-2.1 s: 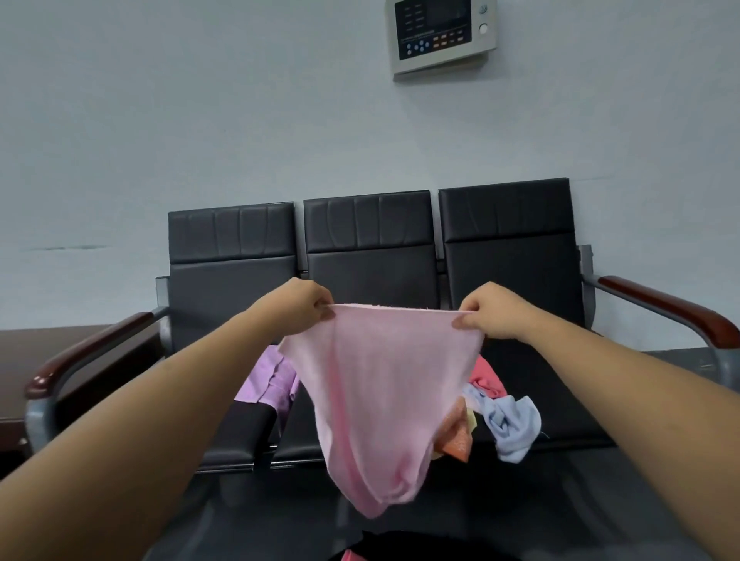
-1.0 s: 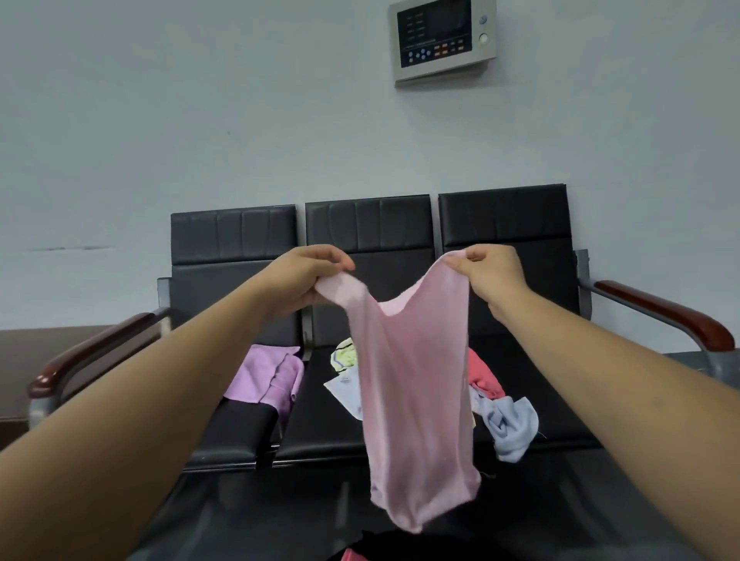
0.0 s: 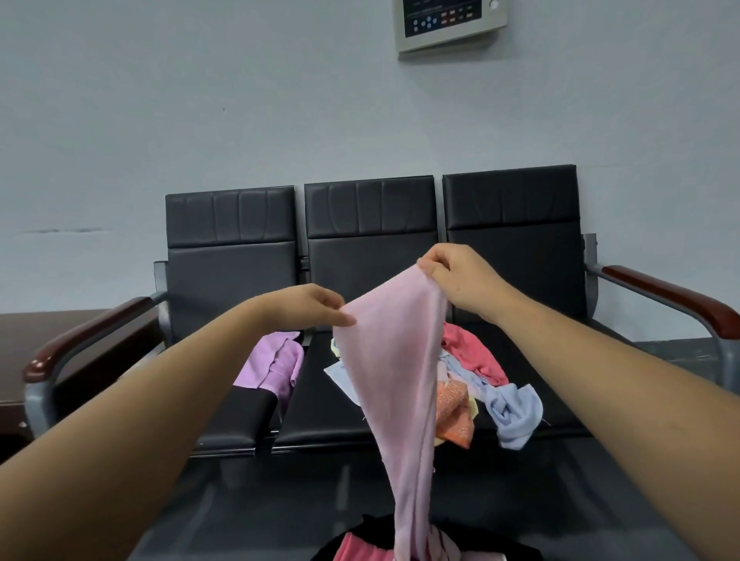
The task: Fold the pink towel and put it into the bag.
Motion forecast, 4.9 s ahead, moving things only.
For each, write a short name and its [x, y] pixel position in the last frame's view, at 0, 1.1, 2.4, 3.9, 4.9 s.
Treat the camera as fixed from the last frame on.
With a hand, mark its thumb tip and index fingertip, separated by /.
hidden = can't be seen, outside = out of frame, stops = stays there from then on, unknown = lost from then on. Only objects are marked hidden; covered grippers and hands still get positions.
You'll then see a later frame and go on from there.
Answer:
light pink striped towel: [402, 387] [377, 411] [387, 405] [388, 424] [401, 419]
left hand: [360, 322]/[342, 331] [362, 267]/[360, 275] [366, 379]/[369, 350] [361, 372]/[363, 364] [355, 358]/[358, 354]
right hand: [421, 260]/[419, 273] [386, 286]/[378, 296] [400, 350]/[390, 347] [429, 358]/[422, 358] [430, 355]/[426, 353]

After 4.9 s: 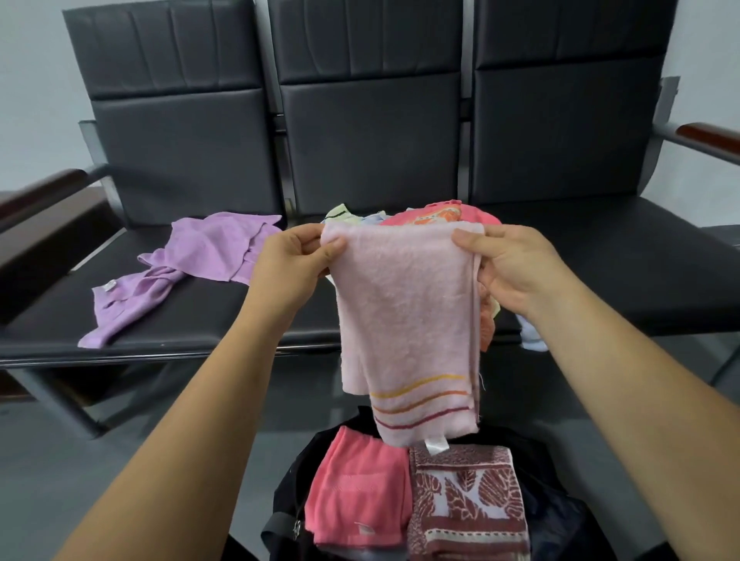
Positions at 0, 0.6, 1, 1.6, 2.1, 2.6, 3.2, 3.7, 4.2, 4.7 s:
light pink striped towel: [408, 324] [404, 307] [404, 325] [412, 309] [392, 304] [414, 307] [413, 314] [454, 345] [477, 501] [468, 493]
left hand: [341, 241]/[346, 236] [344, 241]/[345, 232] [382, 246]/[391, 237] [382, 263]/[391, 250] [344, 236]/[359, 241] [367, 274]/[344, 254] [360, 295]/[357, 273] [397, 299]/[389, 310] [432, 437]/[419, 445] [420, 476]/[410, 464]
right hand: [454, 236]/[448, 233] [458, 233]/[456, 227] [401, 289]/[400, 244] [448, 229]/[427, 234] [415, 278]/[423, 231] [453, 247]/[450, 233] [455, 295]/[454, 269] [495, 301]/[492, 300] [503, 454]/[505, 459] [496, 476]/[506, 479]

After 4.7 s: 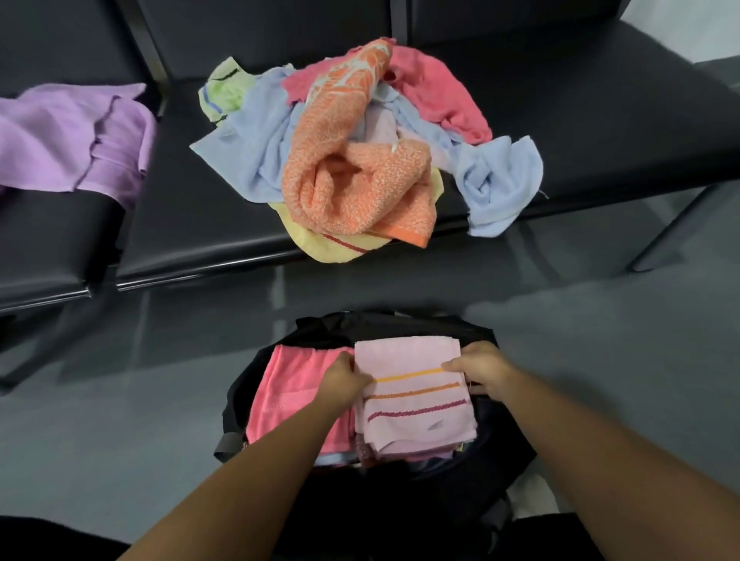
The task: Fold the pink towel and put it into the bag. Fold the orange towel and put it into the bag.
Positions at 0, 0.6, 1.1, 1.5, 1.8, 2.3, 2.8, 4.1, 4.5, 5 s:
orange leaf-patterned towel: [353, 168] [353, 168] [350, 169] [335, 125] outside [80, 271] [111, 327] [235, 313] [201, 237] [244, 213]
left hand: [366, 381]/[356, 372] [367, 229]/[369, 236] [312, 159]/[302, 176] outside unknown
right hand: [443, 369]/[453, 369] [419, 184]/[413, 195] [390, 172]/[390, 167] [360, 36]/[371, 59] outside unknown

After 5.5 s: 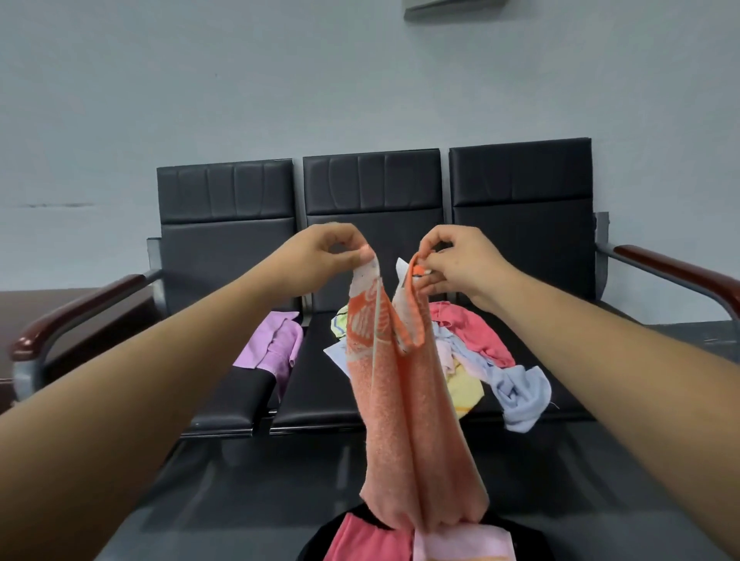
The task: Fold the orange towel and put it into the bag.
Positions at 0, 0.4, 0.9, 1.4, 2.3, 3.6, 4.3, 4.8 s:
orange leaf-patterned towel: [410, 405] [403, 412] [409, 400] [421, 404] [365, 421] [399, 355] [378, 409] [409, 377]
left hand: [371, 254]/[368, 262] [394, 256]/[379, 267] [356, 282]/[346, 293] [382, 337]/[388, 332] [353, 282]/[332, 296] [371, 332]/[374, 326] [363, 301]/[371, 302] [379, 358]/[384, 361]
right hand: [434, 266]/[420, 261] [381, 278]/[382, 282] [425, 279]/[424, 288] [425, 270]/[422, 282] [401, 319]/[401, 318] [427, 213]/[425, 216] [410, 352]/[403, 355] [425, 316]/[416, 313]

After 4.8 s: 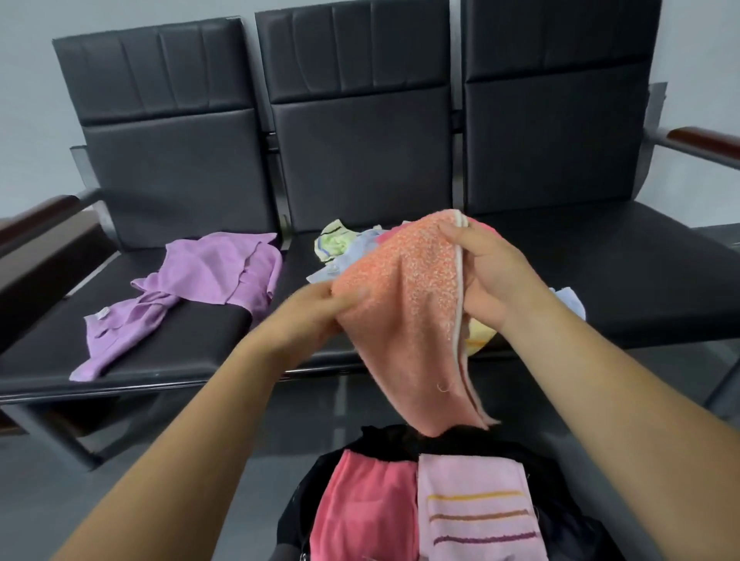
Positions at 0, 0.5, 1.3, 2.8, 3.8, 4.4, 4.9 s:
orange leaf-patterned towel: [414, 318] [381, 344] [404, 326] [400, 315] [405, 330] [418, 318] [449, 402]
left hand: [371, 294]/[379, 297] [356, 249]/[370, 239] [336, 269]/[340, 270] [345, 253]/[324, 208] [347, 311]/[355, 298] [352, 278]/[361, 262] [399, 382]/[399, 343]
right hand: [436, 232]/[423, 228] [426, 290]/[411, 277] [450, 249]/[439, 246] [429, 281]/[432, 223] [449, 289]/[447, 261] [468, 271]/[476, 264] [477, 392]/[467, 386]

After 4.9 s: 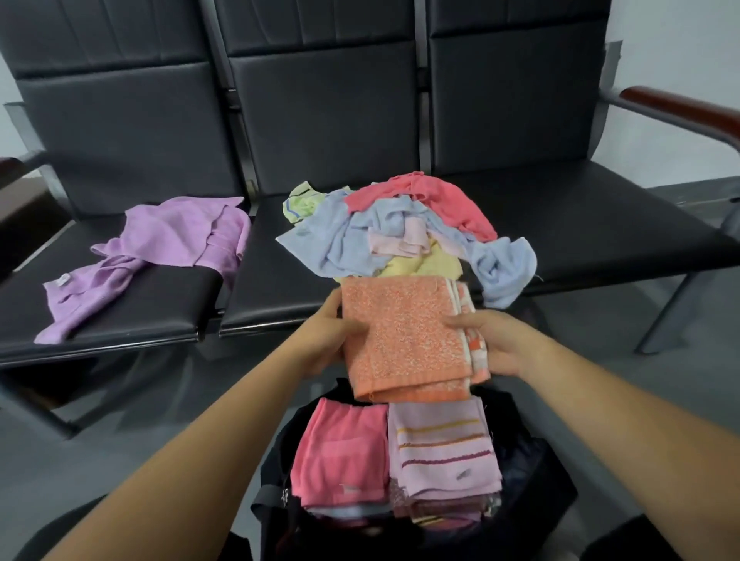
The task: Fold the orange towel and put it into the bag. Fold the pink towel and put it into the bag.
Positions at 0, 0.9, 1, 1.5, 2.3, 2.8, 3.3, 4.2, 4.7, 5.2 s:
orange leaf-patterned towel: [410, 338] [443, 422] [443, 422] [443, 422] [443, 422] [443, 422] [443, 422] hidden hidden hidden
coral pink towel: [430, 199] [430, 199] [430, 199] [430, 199] [410, 189] [394, 196] [344, 189] [335, 121] [335, 254] [358, 279]
left hand: [366, 324]/[365, 289] [406, 331]/[406, 331] [391, 300]/[391, 298] [369, 283]/[359, 258] [384, 228]/[371, 196] [348, 161]/[362, 167] [254, 46]/[237, 17] outside outside outside
right hand: [436, 328]/[429, 327] [445, 322]/[445, 324] [449, 295]/[446, 301] [456, 228]/[467, 222] [415, 196]/[423, 201] [432, 176]/[432, 168] [514, 20]/[503, 8] outside outside outside

